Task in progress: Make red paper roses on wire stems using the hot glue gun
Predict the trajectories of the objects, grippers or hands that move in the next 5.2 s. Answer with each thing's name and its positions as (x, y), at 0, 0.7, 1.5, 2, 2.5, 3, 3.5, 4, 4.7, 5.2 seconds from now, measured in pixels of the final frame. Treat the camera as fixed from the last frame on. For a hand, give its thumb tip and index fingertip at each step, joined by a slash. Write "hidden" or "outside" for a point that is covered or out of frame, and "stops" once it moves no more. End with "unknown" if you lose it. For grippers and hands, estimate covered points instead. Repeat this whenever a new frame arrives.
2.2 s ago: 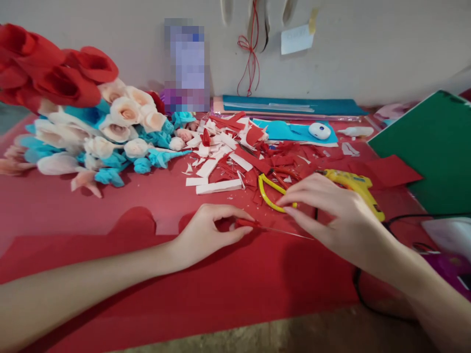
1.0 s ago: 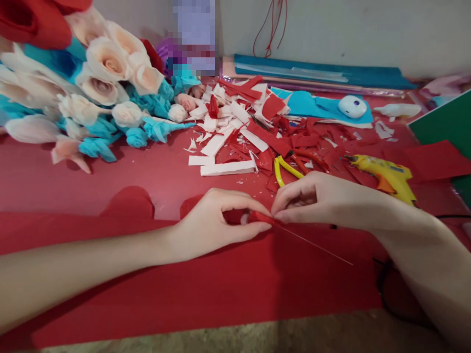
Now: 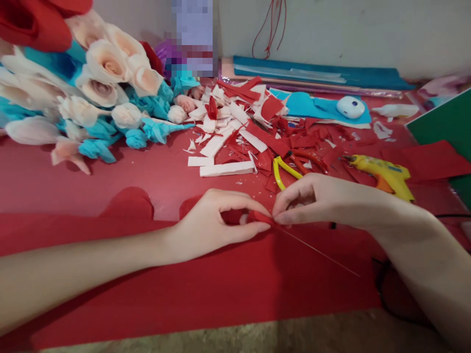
left hand: (265, 224)/(267, 219) (265, 225)/(267, 220) (264, 224)/(267, 221) (265, 227)/(267, 221) (265, 227)/(266, 224) (265, 225)/(267, 222) (265, 229)/(267, 227) (265, 221)/(269, 217) (267, 225)/(283, 215) (276, 230)/(283, 214)
right hand: (280, 220)/(279, 228) (280, 223)/(278, 228) (279, 225)/(278, 231) (282, 222)/(281, 232) (277, 223)/(282, 233) (276, 223)/(282, 233) (273, 224)/(281, 234) (274, 211)/(282, 226) (308, 231)/(290, 222) (319, 229)/(302, 244)

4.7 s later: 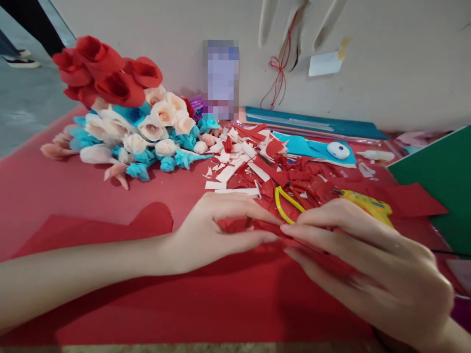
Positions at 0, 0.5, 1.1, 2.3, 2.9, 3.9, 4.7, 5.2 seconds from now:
right hand: (298, 244)/(286, 235) (304, 241)/(294, 250) (302, 240)/(296, 246) (300, 232)/(296, 231) (317, 229)/(301, 225) (301, 240)/(292, 240) (311, 232)/(302, 233) (318, 218)/(314, 225)

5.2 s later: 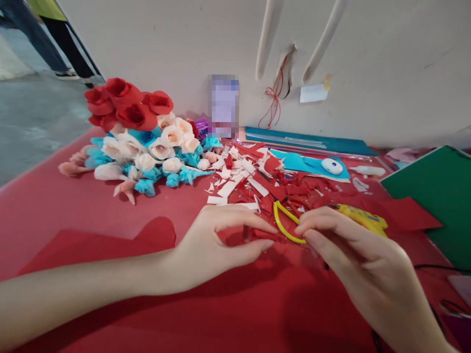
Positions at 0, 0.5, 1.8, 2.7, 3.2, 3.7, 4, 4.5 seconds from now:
red paper rosebud on wire stem: (275, 238) (278, 238) (271, 236) (269, 238) (270, 240) (271, 242) (270, 241) (266, 221)
left hand: (267, 243)/(279, 237) (264, 240)/(280, 235) (278, 255)/(272, 252) (273, 241)/(273, 247) (275, 241)/(275, 246) (274, 243)/(275, 247) (274, 244)/(278, 244) (269, 221)/(266, 225)
right hand: (309, 233)/(305, 239) (299, 248)/(298, 258) (282, 257)/(277, 265) (288, 210)/(276, 210) (291, 204)/(289, 209) (314, 227)/(306, 231) (301, 217)/(298, 231) (292, 219)/(277, 222)

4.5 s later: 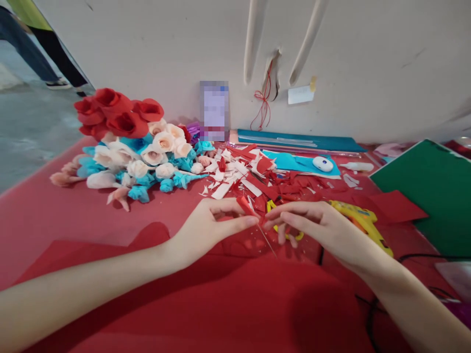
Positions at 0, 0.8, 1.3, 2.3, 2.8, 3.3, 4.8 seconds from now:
red paper rosebud on wire stem: (255, 220) (302, 186) (311, 181) (320, 186) (318, 188) (316, 188) (388, 169)
left hand: (258, 219)/(256, 224) (300, 209)/(293, 208) (289, 194)/(286, 204) (291, 202)/(292, 210) (293, 213)/(294, 216) (292, 209)/(291, 214) (290, 192)/(290, 201)
right hand: (279, 217)/(267, 220) (290, 207)/(287, 229) (292, 203)/(281, 225) (299, 209)/(294, 234) (298, 211)/(303, 239) (299, 211)/(308, 241) (357, 185)/(315, 187)

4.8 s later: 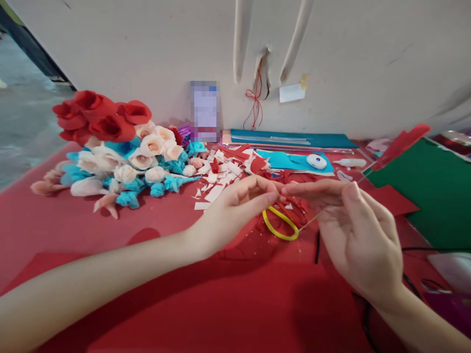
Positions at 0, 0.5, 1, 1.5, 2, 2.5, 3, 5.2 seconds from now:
red paper rosebud on wire stem: (375, 167) (365, 181) (365, 173) (347, 176) (324, 179) (362, 167) (411, 157) hidden
left hand: (280, 193)/(280, 202) (291, 213)/(295, 215) (294, 221)/(295, 221) (292, 218)/(291, 217) (288, 226)/(291, 229) (280, 225)/(286, 228) (276, 221)/(275, 225) (264, 209)/(258, 211)
right hand: (346, 184)/(304, 187) (317, 203)/(287, 194) (333, 191)/(296, 186) (314, 196)/(282, 198) (302, 202)/(273, 203) (332, 184)/(299, 182) (387, 163)/(348, 164) unknown

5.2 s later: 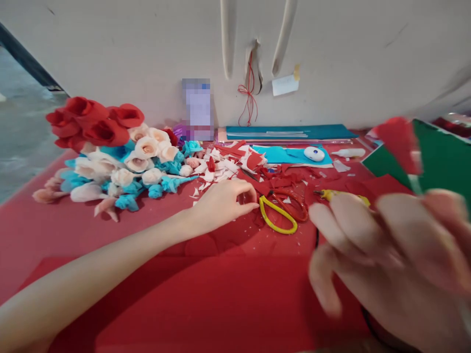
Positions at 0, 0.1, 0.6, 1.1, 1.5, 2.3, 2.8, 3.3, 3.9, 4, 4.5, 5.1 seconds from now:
red paper rosebud on wire stem: hidden (364, 162) (355, 167) (324, 173) (301, 182) (324, 159) (324, 159) (313, 160) (263, 235) (265, 240) (269, 241) (275, 235)
red paper petal: (237, 231) (237, 231) (251, 230) hidden hidden (254, 182) (253, 183) (253, 186) (236, 244) (234, 245) (226, 244) (229, 224)
left hand: (260, 204)/(254, 206) (266, 206)/(256, 212) (285, 238)/(296, 226) (291, 248)/(301, 239) (279, 223)/(269, 232) (263, 207)/(261, 208) (249, 195)/(230, 209) (258, 201)/(258, 198) (241, 245)/(247, 251) (237, 251)/(243, 254) (232, 248)/(233, 255) (239, 217)/(239, 218)

